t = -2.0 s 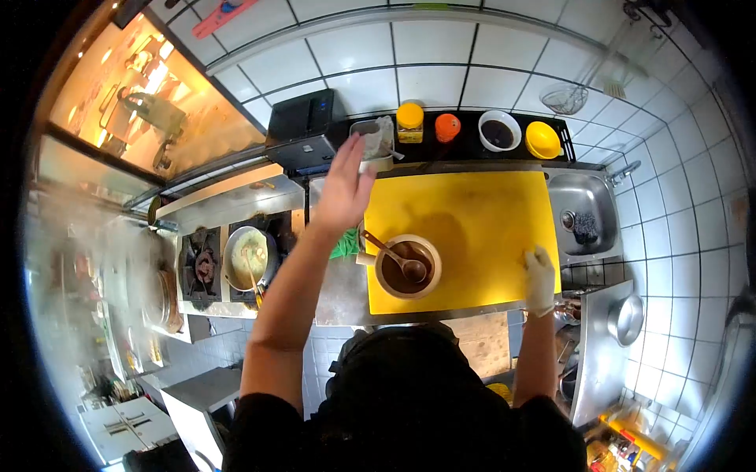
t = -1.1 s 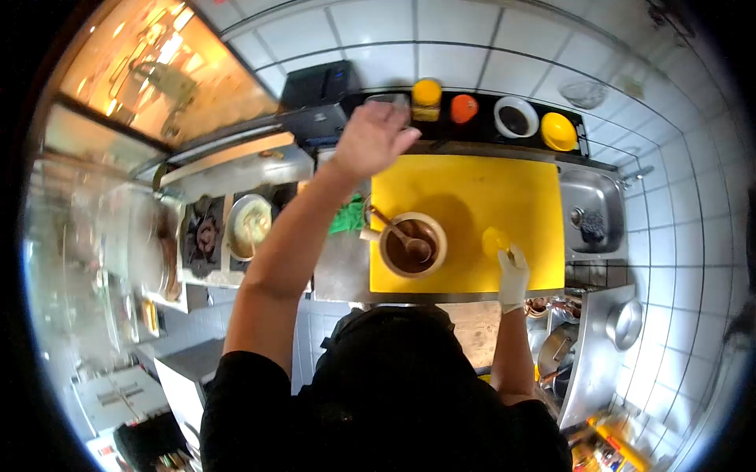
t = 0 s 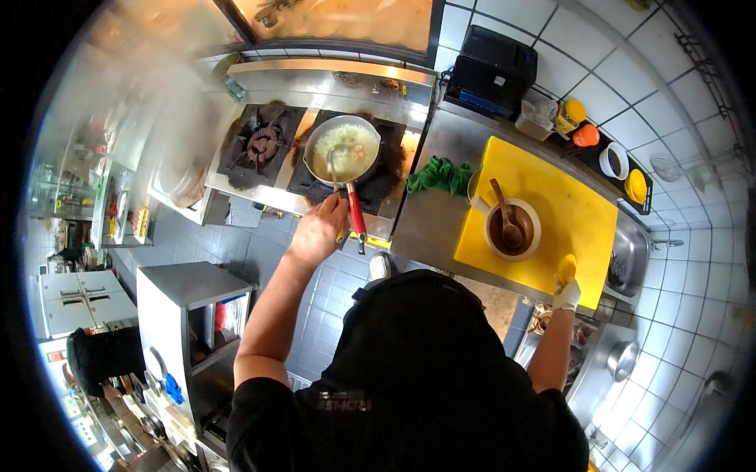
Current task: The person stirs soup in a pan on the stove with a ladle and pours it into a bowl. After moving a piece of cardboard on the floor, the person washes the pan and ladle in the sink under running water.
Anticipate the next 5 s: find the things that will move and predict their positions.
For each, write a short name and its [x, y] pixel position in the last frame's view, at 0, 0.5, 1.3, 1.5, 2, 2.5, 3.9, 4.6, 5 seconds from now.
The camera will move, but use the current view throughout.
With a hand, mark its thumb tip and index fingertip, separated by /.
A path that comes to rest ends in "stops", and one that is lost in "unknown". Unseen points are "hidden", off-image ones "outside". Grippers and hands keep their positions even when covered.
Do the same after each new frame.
metal ladle with yellow handle: [334, 183] [329, 186] [341, 192] [334, 172] [334, 155] [314, 184] [338, 165] [336, 181] [348, 176]
small yellow plastic bowl: [567, 269] [563, 281] [551, 257] stops
left hand: [344, 218]/[346, 202] [322, 236]/[332, 217] [345, 223]/[349, 212] [336, 213]/[339, 202] [312, 200]/[317, 192] [309, 207]/[312, 197] [328, 198]/[337, 184] [338, 215]/[341, 210] [348, 209]/[344, 207]
right hand: [569, 276]/[565, 272] [566, 286]/[561, 282] [561, 265]/[566, 266] [559, 250]/[576, 246] [361, 213]/[369, 218] [354, 220]/[356, 227] [359, 217]/[356, 213] [364, 224]/[362, 227] [369, 222]/[367, 226]

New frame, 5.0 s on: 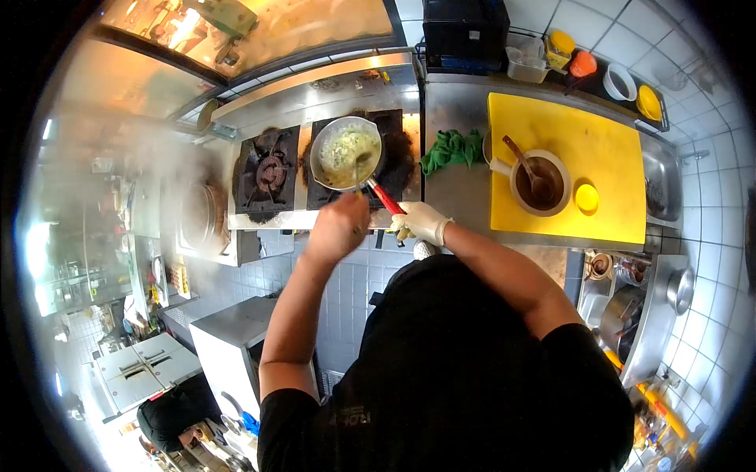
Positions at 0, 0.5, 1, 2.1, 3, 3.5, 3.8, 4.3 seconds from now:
metal ladle with yellow handle: [356, 181] [341, 183] [348, 179] [350, 195] [338, 192] [344, 178] [348, 179] [353, 192]
left hand: [365, 213]/[360, 213] [360, 213]/[356, 213] [357, 207]/[352, 207] [365, 221]/[360, 222] [361, 218]/[358, 219] [351, 199]/[348, 201] [355, 204]/[351, 202] [369, 220]/[364, 223]

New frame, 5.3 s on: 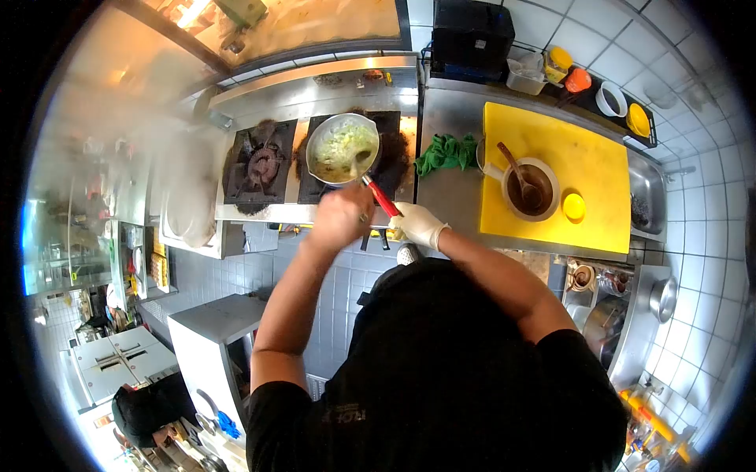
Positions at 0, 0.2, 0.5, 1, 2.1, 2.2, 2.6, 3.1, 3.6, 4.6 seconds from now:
metal ladle with yellow handle: [357, 175] [337, 178] [336, 174] [359, 170] [339, 151] [328, 157] [333, 184] [357, 170] [344, 176] [349, 164]
left hand: [367, 205]/[363, 206] [362, 212]/[356, 209] [354, 203]/[350, 205] [360, 199]/[359, 196] [325, 198]/[334, 186] [315, 201]/[322, 192] [334, 203]/[333, 196] [346, 216]/[356, 203] [341, 202]/[345, 188] [354, 192]/[351, 190]

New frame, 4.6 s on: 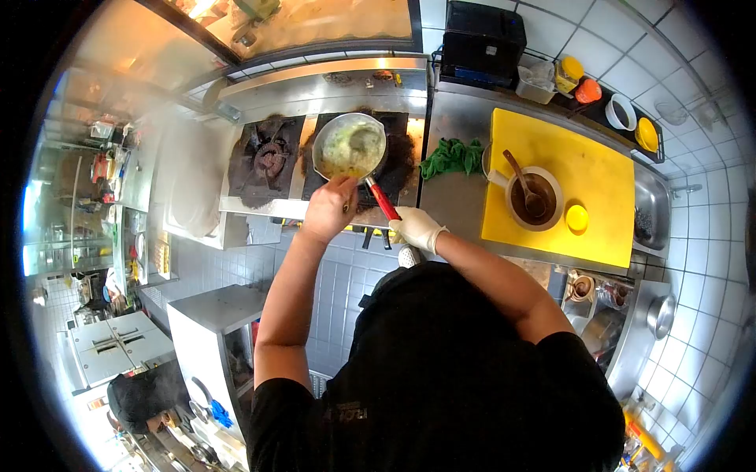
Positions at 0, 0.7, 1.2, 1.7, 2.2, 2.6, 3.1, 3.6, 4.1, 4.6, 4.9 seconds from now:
metal ladle with yellow handle: [353, 165] [340, 174] [351, 186] [341, 168] [353, 179] [361, 161] [370, 174] [347, 161] [342, 185] [310, 164] [310, 176]
left hand: [357, 194]/[354, 191] [356, 207]/[356, 197] [382, 217]/[379, 210] [366, 203]/[362, 195] [370, 210]/[371, 199] [368, 188]/[364, 180] [381, 199]/[378, 196] [357, 194]/[357, 180] [311, 203]/[319, 197] [305, 197]/[305, 187] [313, 220]/[314, 206]
right hand: [389, 223]/[391, 226] [394, 225]/[388, 225] [392, 223]/[392, 223] [426, 222]/[422, 206] [609, 223]/[613, 213] [595, 230]/[608, 232] [582, 227]/[592, 231] [582, 225]/[587, 228] [581, 223]/[581, 228] [581, 231]/[580, 229] [587, 233]/[583, 233]

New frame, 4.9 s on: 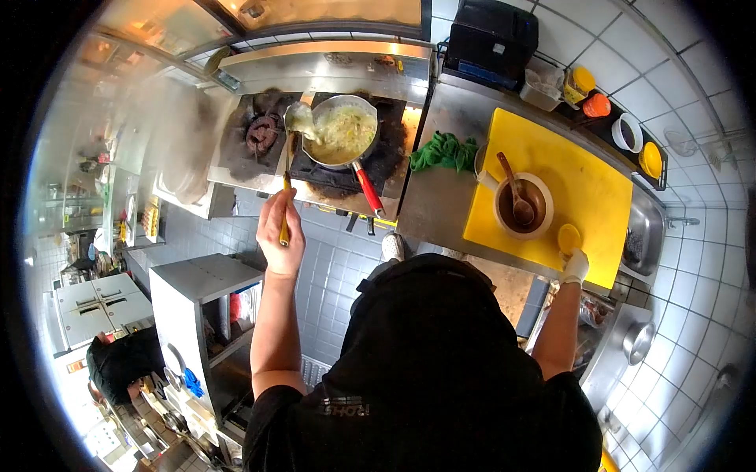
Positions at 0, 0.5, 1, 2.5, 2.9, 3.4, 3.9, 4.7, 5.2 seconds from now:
metal ladle with yellow handle: [289, 159] [343, 174] [347, 146] [319, 174] [321, 173] [342, 145] [342, 161] [334, 173] [374, 186]
small yellow plastic bowl: [569, 238] [577, 237] [575, 237] [586, 244] [586, 248] [595, 239] [587, 220] [406, 140] [412, 139]
left hand: [287, 203]/[289, 190] [341, 223]/[345, 203] [349, 187]/[348, 180] [336, 226]/[336, 211] [332, 212]/[330, 199] [343, 161]/[341, 155] [333, 170]/[335, 169] [299, 252]/[304, 232] [351, 276]/[366, 266]
right hand: [574, 248]/[570, 248] [582, 242]/[588, 234] [573, 238]/[579, 224] [580, 248]/[588, 229] [586, 252]/[594, 242] [593, 248]/[593, 243] [581, 239]/[588, 229] [422, 143]/[415, 133] [426, 142]/[418, 133]

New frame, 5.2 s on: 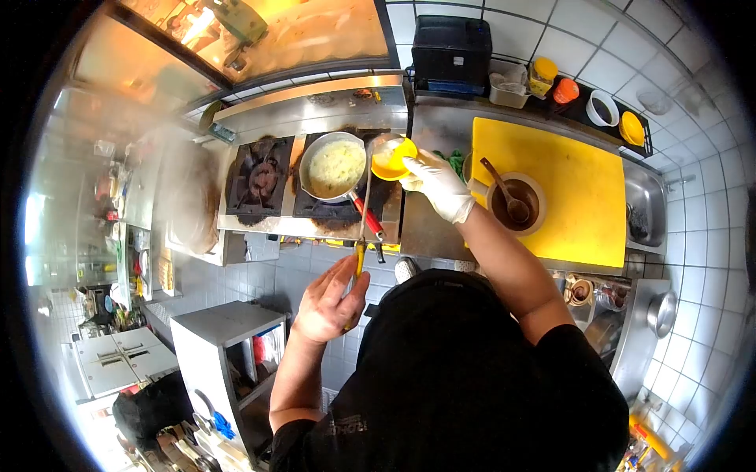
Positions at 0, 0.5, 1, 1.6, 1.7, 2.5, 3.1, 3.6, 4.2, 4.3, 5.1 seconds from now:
metal ladle with yellow handle: [365, 206] [309, 193] [333, 192] [340, 182] [334, 192] [353, 194] stops
small yellow plastic bowl: [393, 159] [409, 158] [540, 183] [578, 223] [577, 222] [580, 240] [588, 269] [584, 278] [567, 213] [557, 221] [565, 431]
black gas valve lever: [360, 253] [360, 253] [360, 253] [360, 253] [360, 253] [360, 253] [338, 249] [326, 246] [384, 251] stops
left hand: [355, 289]/[366, 276] [308, 241]/[310, 231] [351, 228]/[351, 223] [352, 211]/[351, 207] [352, 220]/[352, 213] [367, 287]/[360, 286] [349, 242]/[353, 243] [352, 244]/[347, 243] [381, 298]/[378, 291] [377, 299]/[374, 291] [377, 308]/[373, 301]
right hand: [406, 160]/[398, 154] [423, 161]/[415, 154] [551, 202]/[543, 189] [586, 235]/[579, 236] [583, 233]/[576, 235] [577, 255]/[578, 247] [595, 278]/[593, 267] [590, 287]/[588, 275] [593, 194]/[571, 175] [582, 193]/[555, 171] [491, 392]/[421, 366]

